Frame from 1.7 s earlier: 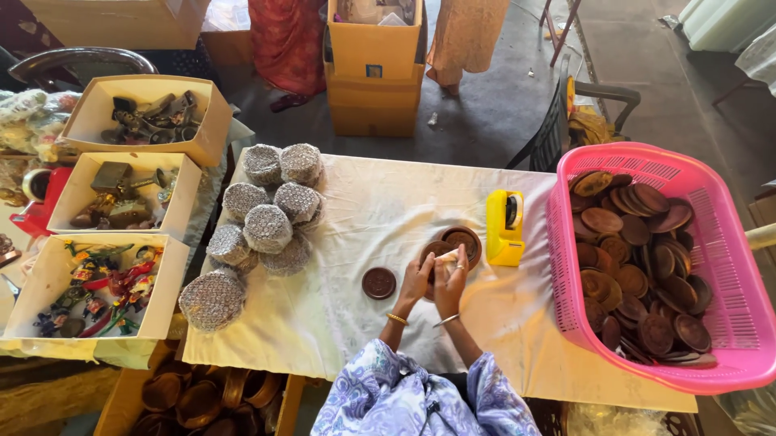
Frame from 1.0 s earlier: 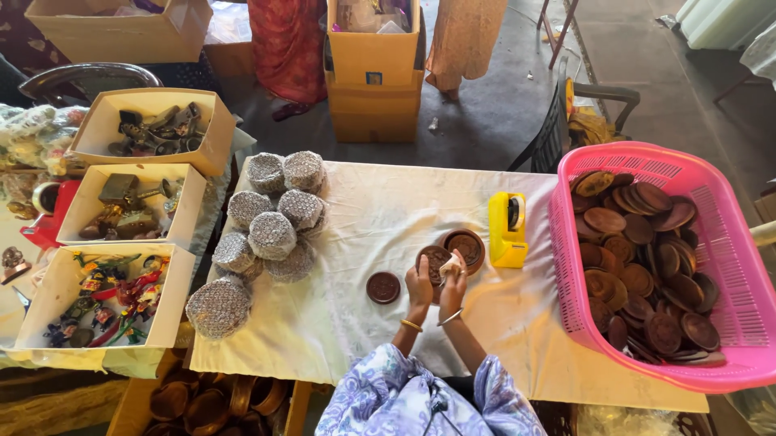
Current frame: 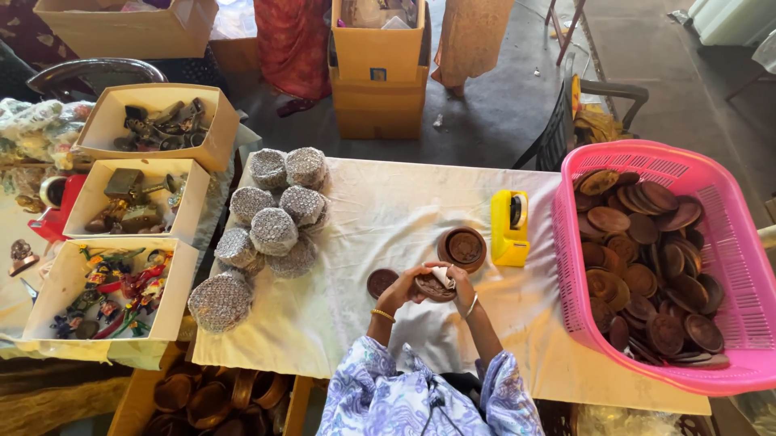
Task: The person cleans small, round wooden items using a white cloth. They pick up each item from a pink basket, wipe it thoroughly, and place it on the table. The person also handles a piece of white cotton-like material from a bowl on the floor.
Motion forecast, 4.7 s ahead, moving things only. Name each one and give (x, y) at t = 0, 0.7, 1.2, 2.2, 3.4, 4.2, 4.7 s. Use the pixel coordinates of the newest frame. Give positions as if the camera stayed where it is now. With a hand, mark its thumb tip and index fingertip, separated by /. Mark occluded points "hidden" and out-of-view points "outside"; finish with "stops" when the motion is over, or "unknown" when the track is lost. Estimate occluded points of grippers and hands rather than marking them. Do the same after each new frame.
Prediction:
white wiping cloth: (443, 277) (446, 273) (443, 277) (442, 276) (423, 273) (403, 272) (410, 253)
round carved wooden coaster: (434, 286) (439, 287) (435, 286) (435, 285) (402, 274) (396, 267) (427, 260)
left hand: (426, 268)/(429, 281) (431, 266)/(434, 277) (429, 268)/(432, 284) (427, 266)/(434, 274) (382, 255)/(415, 247) (379, 260)/(407, 251) (404, 253)/(429, 243)
right hand: (448, 264)/(429, 263) (447, 264)/(431, 259) (446, 267)/(430, 266) (443, 272)/(429, 270) (431, 274)/(439, 250) (402, 285)/(399, 262) (403, 268)/(407, 241)

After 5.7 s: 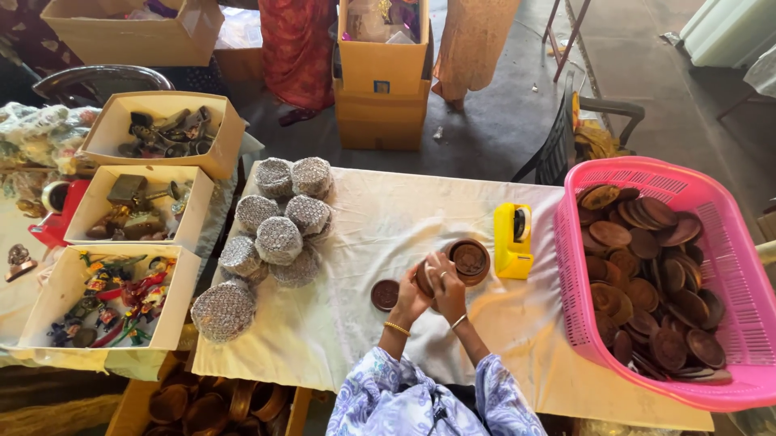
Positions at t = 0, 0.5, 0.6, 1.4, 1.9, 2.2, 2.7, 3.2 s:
white wiping cloth: (433, 268) (426, 275) (418, 280) (409, 282) (411, 283) (412, 283) (415, 280) (444, 277)
round carved wooden coaster: (427, 276) (415, 267) (416, 263) (421, 266) (426, 278) (423, 265) (413, 266) (428, 287)
left hand: (417, 264)/(434, 255) (401, 257)/(415, 242) (399, 258)/(414, 243) (403, 260)/(420, 248) (418, 269)/(437, 263) (405, 260)/(426, 247) (400, 255)/(417, 253) (432, 300)/(434, 292)
right hand: (427, 273)/(424, 258) (429, 274)/(426, 257) (420, 282)/(416, 264) (411, 287)/(406, 265) (423, 278)/(417, 258) (410, 288)/(409, 262) (416, 282)/(421, 259) (442, 274)/(440, 265)

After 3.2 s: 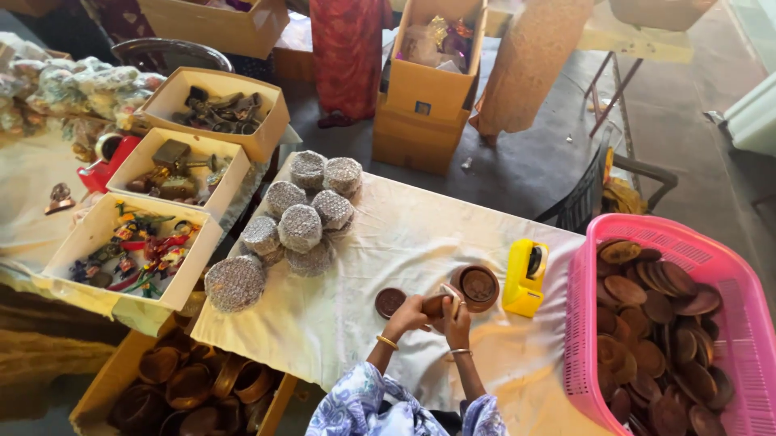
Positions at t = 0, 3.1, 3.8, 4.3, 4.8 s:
white wiping cloth: (452, 299) (457, 278) (476, 280) (459, 286) (444, 277)
round carved wooden coaster: (435, 305) (435, 280) (426, 289) (440, 291) (436, 294)
left hand: (438, 319)/(440, 312) (184, 369)/(179, 279) (424, 291)/(426, 286) (437, 297)/(434, 289) (430, 298)/(432, 292)
right hand: (452, 295)/(451, 286) (443, 273)/(451, 268) (467, 273)/(485, 269) (462, 279)/(454, 279) (433, 283)/(433, 273)

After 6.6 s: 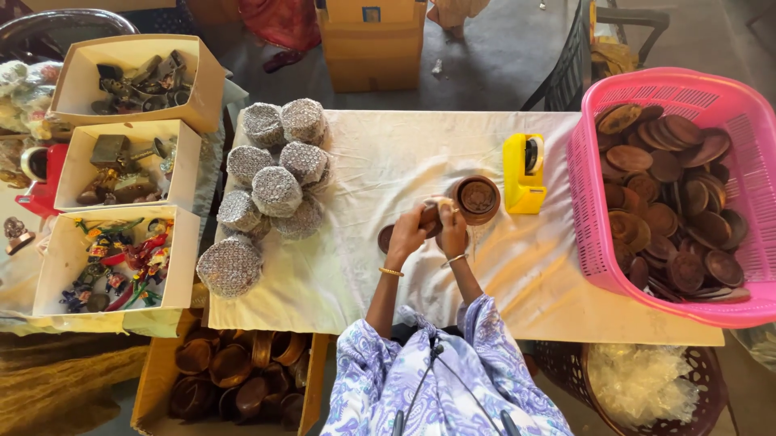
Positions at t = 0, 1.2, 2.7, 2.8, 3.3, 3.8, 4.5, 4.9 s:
white wiping cloth: (444, 207) (442, 209) (429, 216) (423, 219) (429, 218) (439, 215) (431, 217) (428, 221)
round carved wooden coaster: (430, 219) (420, 206) (420, 219) (432, 218) (428, 223) (428, 227) (421, 229) (418, 229)
left hand: (423, 228)/(427, 210) (406, 198)/(419, 194) (408, 199)/(428, 192) (408, 199)/(432, 195) (404, 198)/(433, 195) (404, 199)/(437, 203) (394, 203)/(432, 205) (393, 203)/(433, 208)
right hand: (441, 208)/(437, 207) (441, 210)/(435, 214) (437, 229)/(435, 209) (421, 230)/(418, 213) (429, 225)/(433, 210) (438, 218)/(439, 205) (434, 224)/(429, 204) (429, 225)/(422, 201)

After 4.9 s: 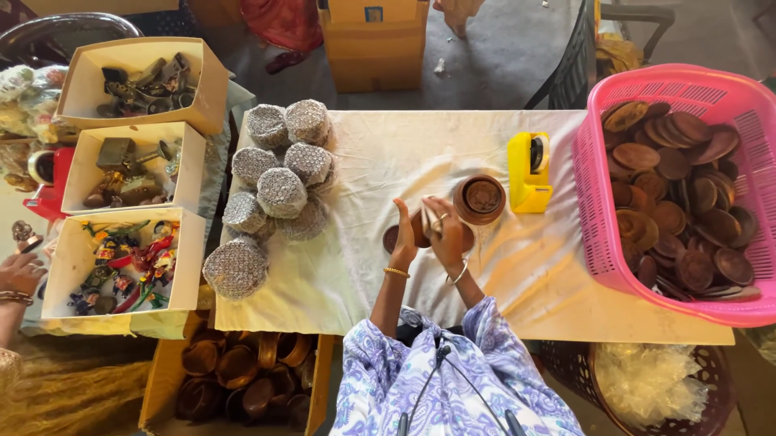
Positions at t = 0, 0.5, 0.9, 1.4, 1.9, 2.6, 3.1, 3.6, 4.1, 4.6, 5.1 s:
white wiping cloth: (430, 218) (436, 212) (433, 216) (440, 218) (439, 216) (444, 215) (460, 211) (450, 219) (437, 212) (437, 217) (438, 222)
round carved wooden coaster: (421, 226) (428, 224) (426, 227) (433, 226) (434, 224) (439, 224) (444, 212) (438, 224) (433, 215) (429, 225) (423, 222)
left hand: (395, 201)/(436, 205) (445, 236)/(439, 226) (430, 225)/(431, 221) (434, 230)/(441, 218) (433, 227)/(438, 215) (444, 224)/(442, 219) (446, 218)/(443, 210) (438, 226)/(440, 218) (414, 205)/(437, 211) (412, 209)/(435, 215) (394, 215)/(425, 210)
right hand: (432, 222)/(424, 198) (435, 219)/(433, 197) (434, 222)/(423, 203) (442, 220)/(439, 204) (441, 215)/(446, 196) (443, 221)/(441, 202) (450, 220)/(452, 209) (446, 220)/(445, 203) (430, 228)/(434, 202) (433, 225)/(443, 201) (436, 231)/(433, 211)

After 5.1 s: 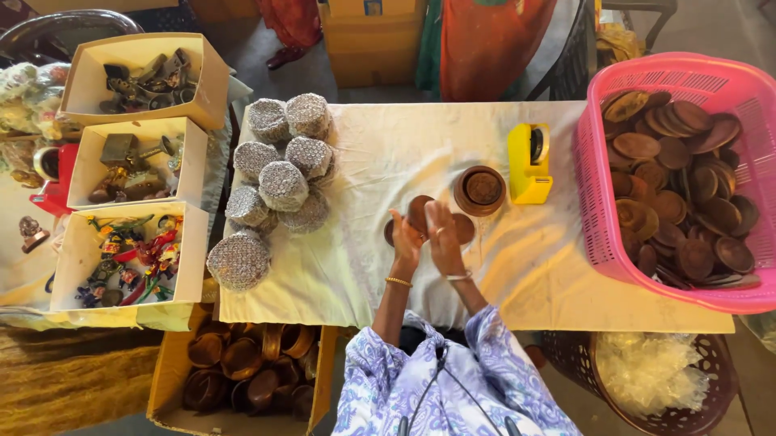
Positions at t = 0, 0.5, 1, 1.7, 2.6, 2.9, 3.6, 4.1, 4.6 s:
white wiping cloth: (435, 216) (447, 231) (464, 236) (487, 196) (509, 235) (491, 197) (440, 218) (428, 198) (441, 200)
round carved wooden coaster: (421, 216) (428, 231) (449, 220) (482, 185) stops
round dark wooden coaster: (395, 233) (395, 233) (395, 233) (395, 233) (405, 242) (413, 234) (438, 215) (422, 195) (444, 203)
left hand: (392, 209)/(423, 204) (422, 219)/(431, 224) (445, 232)/(437, 225) (397, 246)/(389, 245) (422, 248)/(392, 229) (411, 229)/(409, 229) (409, 213)/(440, 200) (402, 192)/(429, 187) (426, 203)/(450, 191)
right hand: (433, 225)/(431, 204) (446, 225)/(439, 220) (463, 229)/(464, 224) (486, 210)/(477, 194) (519, 240)/(507, 226) (489, 209)/(482, 190) (437, 238)/(427, 218) (430, 222)/(421, 203) (436, 212)/(431, 192)

